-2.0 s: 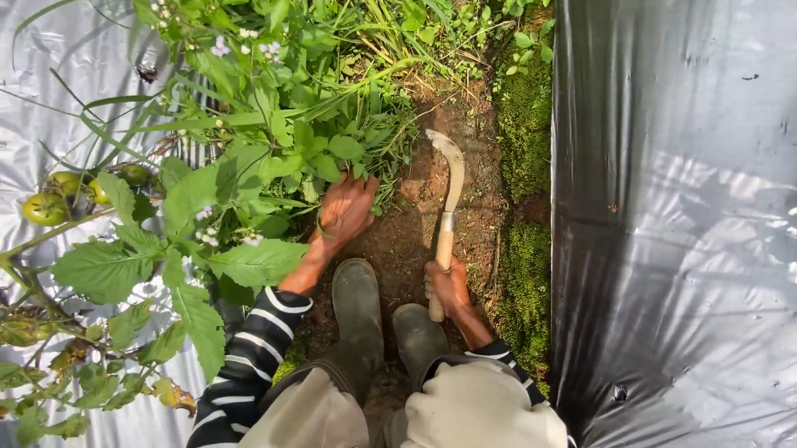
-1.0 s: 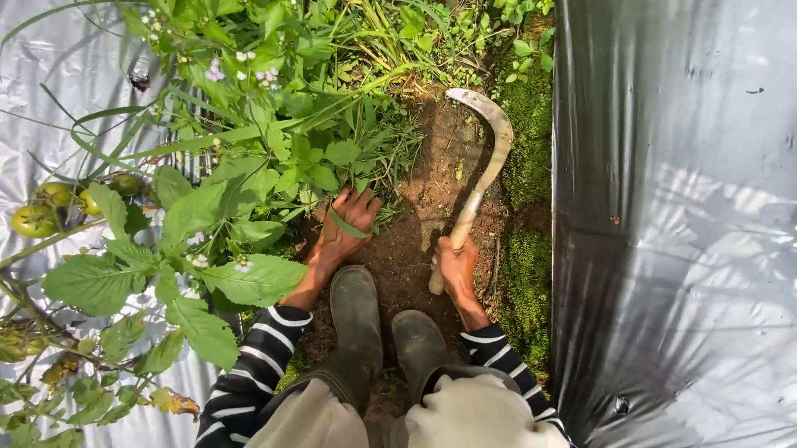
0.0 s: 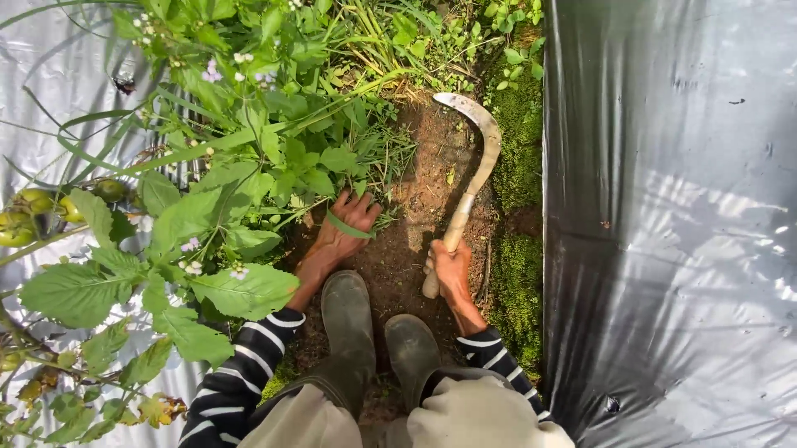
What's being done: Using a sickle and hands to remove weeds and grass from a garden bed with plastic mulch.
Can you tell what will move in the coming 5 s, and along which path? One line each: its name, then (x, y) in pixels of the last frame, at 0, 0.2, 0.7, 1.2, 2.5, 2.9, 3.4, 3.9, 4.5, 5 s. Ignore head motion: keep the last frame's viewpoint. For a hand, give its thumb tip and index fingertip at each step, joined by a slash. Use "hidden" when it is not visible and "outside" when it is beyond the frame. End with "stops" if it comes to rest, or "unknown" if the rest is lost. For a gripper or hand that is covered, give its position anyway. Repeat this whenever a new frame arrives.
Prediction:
sickle with wooden handle: (472, 190) (449, 199) (442, 202) (425, 223) (459, 218) (428, 225) (467, 199) (460, 199) (440, 198) (427, 206)
bunch of weeds and grass: (366, 171) (366, 170) (361, 174) (363, 166) (328, 178) (322, 182) (311, 180) (313, 189) stops
left hand: (373, 225)/(378, 209) (376, 227)/(381, 210) (369, 227)/(377, 212) (411, 226)/(425, 205) (371, 233)/(371, 209) (371, 217)/(370, 210) (332, 202)/(338, 204) (326, 200)/(330, 210) (330, 212)/(347, 208) (340, 222)/(347, 203)
right hand: (432, 248)/(435, 245) (427, 259)/(429, 254) (424, 258)/(427, 252) (414, 274)/(416, 271) (425, 271)/(429, 271) (425, 274)/(427, 275) (426, 256)/(429, 256) (423, 249)/(425, 248) (414, 257)/(417, 256) (406, 266)/(409, 264)

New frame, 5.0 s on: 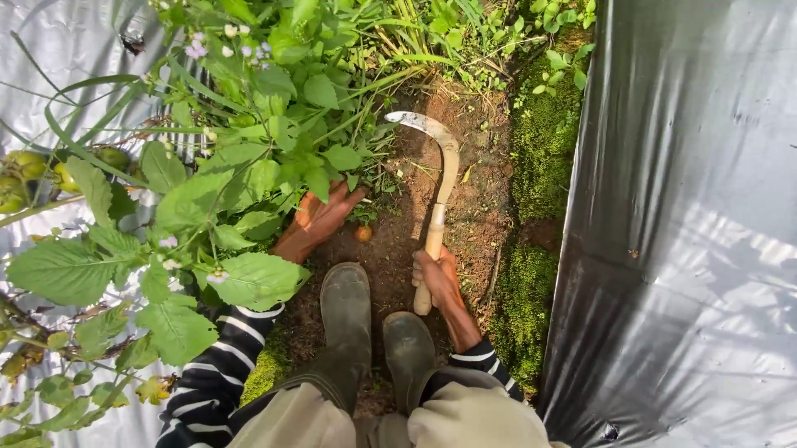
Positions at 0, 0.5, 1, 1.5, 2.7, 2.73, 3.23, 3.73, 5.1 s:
sickle with wooden handle: (442, 200) (440, 223) (468, 223) (448, 222) (490, 217) (491, 210) (420, 199) (468, 195) (415, 189)
bunch of weeds and grass: (327, 171) (326, 155) (298, 177) (301, 189) (302, 186) (300, 185) (301, 172) (300, 179) (297, 172)
left hand: (348, 207)/(358, 187) (377, 177)/(398, 149) (346, 194)/(357, 196) (354, 210)/(362, 213) (352, 211)/(372, 189) (348, 213)/(366, 191) (337, 215)/(331, 196) (328, 215)/(328, 209) (305, 236)/(306, 218)
right hand: (415, 260)/(416, 257) (421, 265)/(425, 277) (431, 278)/(434, 280) (431, 275)/(436, 273) (478, 253)/(465, 276) (485, 244)/(466, 267) (436, 234)/(426, 258) (456, 228)/(438, 252) (421, 223)/(411, 246)

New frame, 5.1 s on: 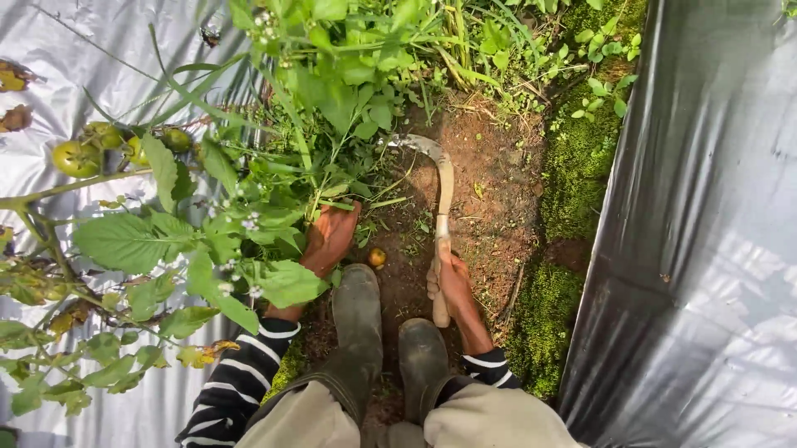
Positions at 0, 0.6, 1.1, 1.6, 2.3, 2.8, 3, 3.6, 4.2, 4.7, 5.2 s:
sickle with wooden handle: (443, 212) (457, 201) (453, 205) (448, 199) (438, 227) (447, 215) (425, 226) (424, 208) (425, 209) (417, 251) (420, 262)
bunch of weeds and grass: (336, 183) (321, 197) (321, 184) (320, 178) (314, 206) (300, 217) (290, 221) (284, 223) (296, 220) (303, 222) (318, 219)
left hand: (336, 244)/(338, 226) (376, 238)/(379, 214) (372, 181)/(371, 182) (370, 186)/(370, 185) (350, 220)/(352, 239) (347, 244)/(344, 251) (342, 243)/(342, 251) (340, 243)/(339, 253) (346, 240)/(346, 248) (350, 245)/(347, 246) (369, 199)/(374, 177)
right hand: (446, 244)/(433, 266) (450, 234)/(439, 255) (451, 239)/(437, 262) (442, 238)/(432, 261) (445, 262)/(437, 286) (441, 253)/(432, 276) (430, 258)/(427, 281) (421, 243)/(416, 265) (425, 244)/(421, 268) (426, 271)/(425, 297) (432, 289)/(437, 314)

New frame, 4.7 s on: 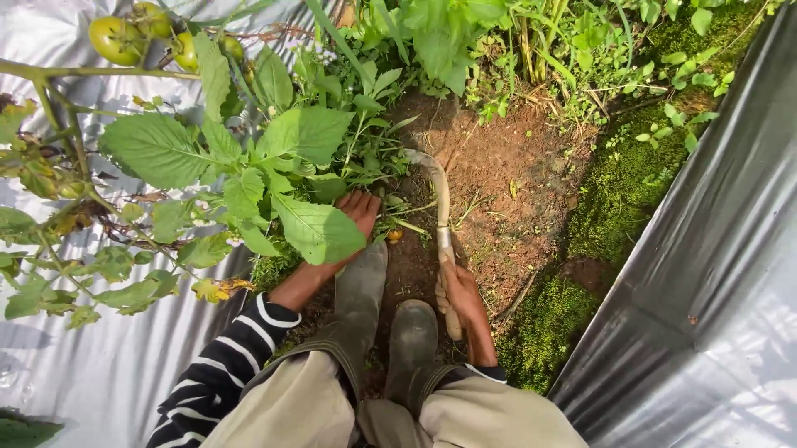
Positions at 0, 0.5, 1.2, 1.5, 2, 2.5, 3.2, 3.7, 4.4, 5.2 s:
sickle with wooden handle: (443, 224) (443, 236) (467, 228) (459, 214) (487, 199) (466, 197) (463, 171) (447, 187) (404, 211) (398, 209)
bunch of weeds and grass: (367, 171) (375, 171) (365, 240) (360, 280) (362, 284) (321, 311) (334, 307) stops
left hand: (376, 202)/(374, 201) (404, 157)/(417, 135) (383, 243)/(375, 213) (395, 272)/(388, 231) (404, 292)/(411, 242) (372, 265)/(355, 246) (358, 97)/(355, 93) (287, 121)/(282, 120) (317, 138)/(309, 145) (335, 193)/(321, 184)
right hand: (448, 247)/(441, 272) (450, 265)/(449, 291) (469, 254)/(460, 280) (464, 243)/(458, 267) (476, 231)/(462, 256) (453, 229)/(448, 252) (441, 213)/(443, 212) (404, 231)/(408, 224) (393, 256)/(396, 246) (387, 255)/(387, 254)

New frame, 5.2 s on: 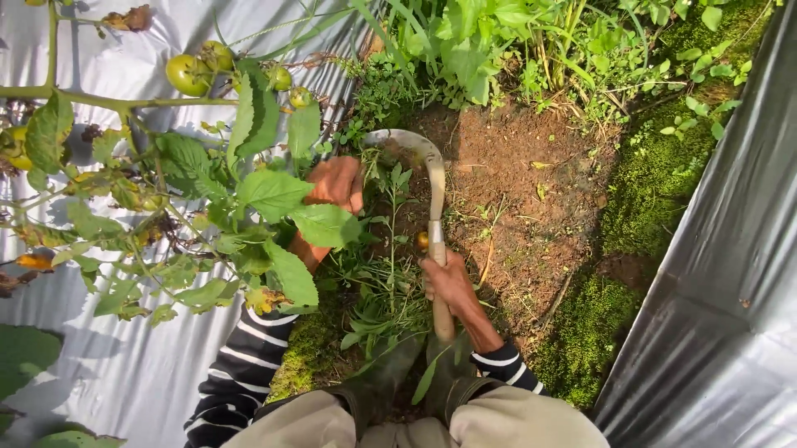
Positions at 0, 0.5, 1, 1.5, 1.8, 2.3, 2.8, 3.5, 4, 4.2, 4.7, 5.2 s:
sickle with wooden handle: (436, 217) (456, 190) (440, 220) (446, 221) (466, 209) (478, 213) (457, 234) (437, 242) (467, 223) (476, 211) (474, 213) (462, 217)
bunch of weeds and grass: (387, 305) (387, 305) (387, 305) (392, 292) (394, 297) (394, 297) (394, 297) (394, 297) (412, 294) (406, 291) stops
broad-leaved weed plant: (253, 199) (253, 199) (253, 199) (253, 199) (253, 199) (271, 213) (253, 207) (234, 221) (304, 297) (267, 318) stops
left hand: (377, 202)/(364, 195) (359, 170)/(345, 126) (357, 166)/(358, 156) (391, 239)/(387, 237) (378, 206)/(373, 199) (341, 199)/(339, 206) (343, 200)/(340, 210) (343, 215)/(338, 211) (402, 285)/(392, 266) (393, 274)/(375, 246) (370, 276)/(372, 272) (340, 281)/(344, 272)
right hand: (427, 261)/(427, 260) (430, 237)/(433, 231) (426, 258)/(428, 257) (438, 270)/(438, 270) (447, 255)/(447, 253) (440, 263)/(442, 261) (434, 278)/(437, 278) (435, 281)/(436, 284) (448, 271)/(451, 273) (457, 259)/(459, 258) (453, 261)/(455, 259) (446, 264)/(449, 262)

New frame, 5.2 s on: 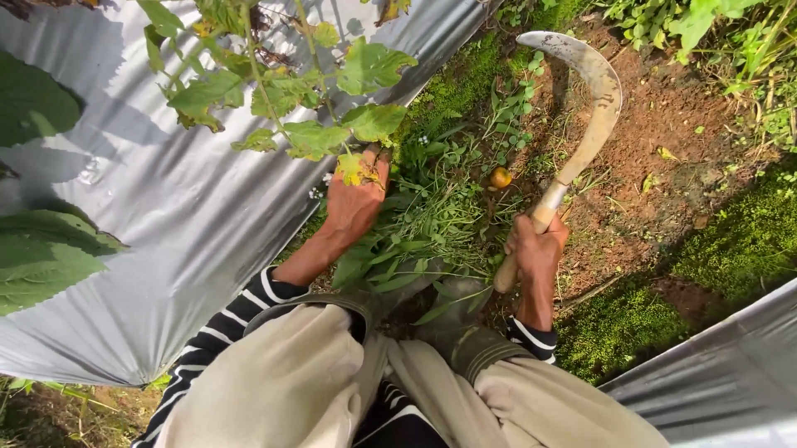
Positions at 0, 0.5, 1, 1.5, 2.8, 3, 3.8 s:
sickle with wooden handle: (564, 175) (562, 176) (569, 181) (570, 181) (593, 190) (542, 217) (582, 209)
bunch of weeds and grass: (442, 217) (442, 217) (442, 217) (442, 217) (469, 238) (472, 221) (482, 206)
left hand: (391, 182)/(398, 174) (437, 189)/(435, 193) (452, 158)/(453, 158) (445, 139)/(450, 136) (460, 279)/(480, 205) (460, 251)/(480, 206) (466, 205)/(496, 161)
right hand: (518, 216)/(522, 216) (516, 216)/(520, 215) (518, 220)/(523, 219) (519, 216)/(526, 219) (543, 229)/(545, 227) (530, 251)/(531, 251) (544, 248)/(544, 249)

